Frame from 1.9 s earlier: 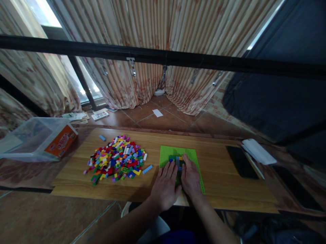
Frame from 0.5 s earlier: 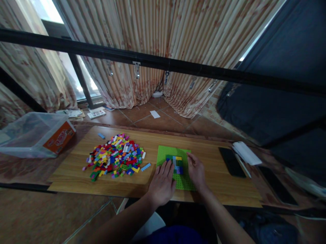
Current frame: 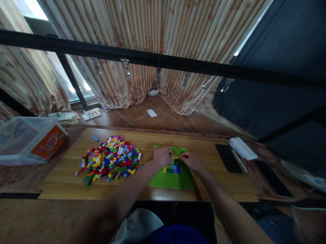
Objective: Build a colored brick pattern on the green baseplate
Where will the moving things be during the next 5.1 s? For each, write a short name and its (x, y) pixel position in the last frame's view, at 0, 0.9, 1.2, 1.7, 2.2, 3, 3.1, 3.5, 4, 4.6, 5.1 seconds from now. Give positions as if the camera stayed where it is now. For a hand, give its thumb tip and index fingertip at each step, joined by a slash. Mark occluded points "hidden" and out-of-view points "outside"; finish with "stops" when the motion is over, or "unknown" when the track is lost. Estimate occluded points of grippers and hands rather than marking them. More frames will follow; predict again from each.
left hand: (171, 155)/(173, 156) (171, 156)/(173, 157) (172, 155)/(174, 154) (144, 189)/(150, 186) (114, 177)/(119, 174) (104, 171)/(107, 168) (106, 170)/(107, 167) (108, 170)/(107, 167) (110, 168)/(108, 166) (107, 165)/(107, 164) (106, 160)/(108, 161)
right hand: (180, 157)/(178, 158) (180, 159)/(178, 161) (180, 157)/(178, 159) (160, 166)/(164, 154) (159, 163)/(163, 151) (164, 161)/(165, 154) (168, 159)/(167, 153) (179, 156)/(176, 152) stops

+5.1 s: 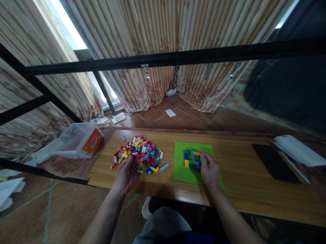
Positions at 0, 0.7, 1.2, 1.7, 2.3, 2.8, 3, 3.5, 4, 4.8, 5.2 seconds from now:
red brick: hidden hidden (163, 185) (161, 204) (193, 177) (164, 166) (152, 162) hidden hidden hidden hidden
left hand: (133, 156)/(135, 158) (136, 159)/(137, 158) (162, 185)/(166, 182) (161, 204)/(169, 203) (138, 166)/(139, 162) (135, 162)/(138, 157) (128, 158)/(128, 152) (132, 155)/(129, 148) (140, 160)/(136, 146) (146, 153)/(150, 157) (149, 153)/(154, 157)
right hand: (203, 156)/(199, 153) (200, 157)/(198, 154) (175, 175)/(172, 166) (160, 209)/(153, 202) (194, 180)/(192, 174) (165, 168)/(162, 166) (157, 162)/(154, 161) (161, 161)/(158, 160) (147, 157)/(147, 152) (155, 154)/(152, 161) (153, 152)/(152, 156)

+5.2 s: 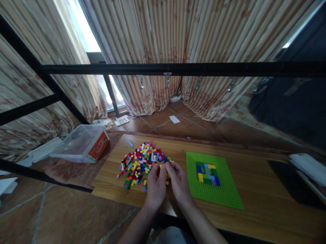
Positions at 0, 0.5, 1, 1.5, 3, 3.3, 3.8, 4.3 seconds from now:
small pink and green brick piece: (162, 165) (167, 169) (172, 175) (173, 175) hidden hidden hidden hidden
left hand: (165, 165)/(168, 168) (166, 168)/(170, 174) (167, 170)/(172, 173) (167, 167)/(172, 172) (146, 159)/(147, 159) (145, 161)/(147, 157) (139, 155)/(141, 150) (152, 146)/(153, 145)
right hand: (169, 163)/(165, 167) (171, 167)/(168, 172) (175, 169)/(171, 175) (175, 164)/(172, 170) (157, 156)/(159, 158) (151, 159)/(149, 159) (156, 161)/(153, 159) (171, 169)/(167, 169)

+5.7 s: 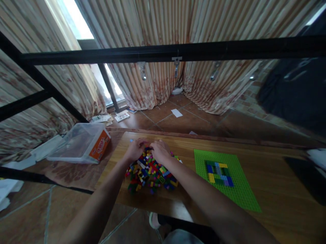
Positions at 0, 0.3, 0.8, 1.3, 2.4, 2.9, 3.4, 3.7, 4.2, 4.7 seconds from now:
wide yellow brick: hidden hidden (149, 152) (171, 164) (193, 218) (181, 194) stops
small yellow brick: hidden hidden hidden hidden hidden hidden hidden (137, 170) (188, 212) (192, 208)
left hand: (143, 144)/(149, 143) (140, 141)/(142, 138) (147, 144)/(149, 144) (155, 152)/(155, 148) (170, 217)/(170, 208) (136, 185)/(134, 178) (138, 168)/(138, 165) (142, 171)/(139, 170) (187, 213)/(185, 208) (190, 216)/(187, 211)
right hand: (152, 150)/(150, 150) (151, 152)/(148, 151) (151, 151)/(148, 152) (175, 166)/(169, 163) (200, 224)/(193, 216) (187, 200)/(182, 189) (187, 201)/(183, 194) (189, 201)/(184, 195) (188, 217)/(180, 208) (194, 211)/(186, 201)

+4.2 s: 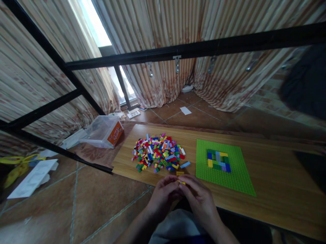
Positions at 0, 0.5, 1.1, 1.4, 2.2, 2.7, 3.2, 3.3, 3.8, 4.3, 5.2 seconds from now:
long light blue brick: (185, 165) (185, 165) (170, 157) (169, 157) (170, 157) (170, 157) hidden hidden hidden hidden hidden
small yellow brick: (182, 183) (187, 182) (181, 161) hidden hidden hidden hidden hidden hidden hidden hidden
left hand: (181, 182)/(180, 181) (183, 184)/(182, 184) (163, 160)/(165, 158) (164, 160)/(166, 158) (171, 171)/(173, 172) (168, 171)/(170, 167) (170, 173)/(171, 167) (170, 173)/(171, 167) (170, 173)/(172, 168) (171, 173)/(172, 169) (170, 173)/(172, 171)
right hand: (182, 186)/(176, 180) (188, 184)/(182, 178) (181, 163)/(177, 157) (182, 160)/(178, 157) (183, 165)/(180, 165) (182, 162)/(178, 160) (175, 162)/(174, 162) (175, 161)/(174, 162) (183, 164)/(182, 166) (173, 153)/(172, 151) (180, 146)/(177, 144)

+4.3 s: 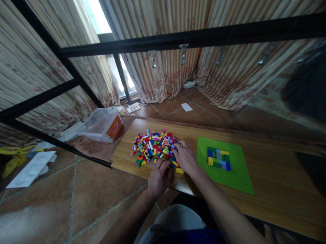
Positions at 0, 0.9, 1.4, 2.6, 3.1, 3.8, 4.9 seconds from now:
right hand: (173, 150)/(172, 147) (180, 143)/(177, 140) (183, 142)/(180, 143) (195, 161)/(191, 157) (190, 157)/(185, 155) (177, 150)/(175, 150) (171, 167)/(168, 167)

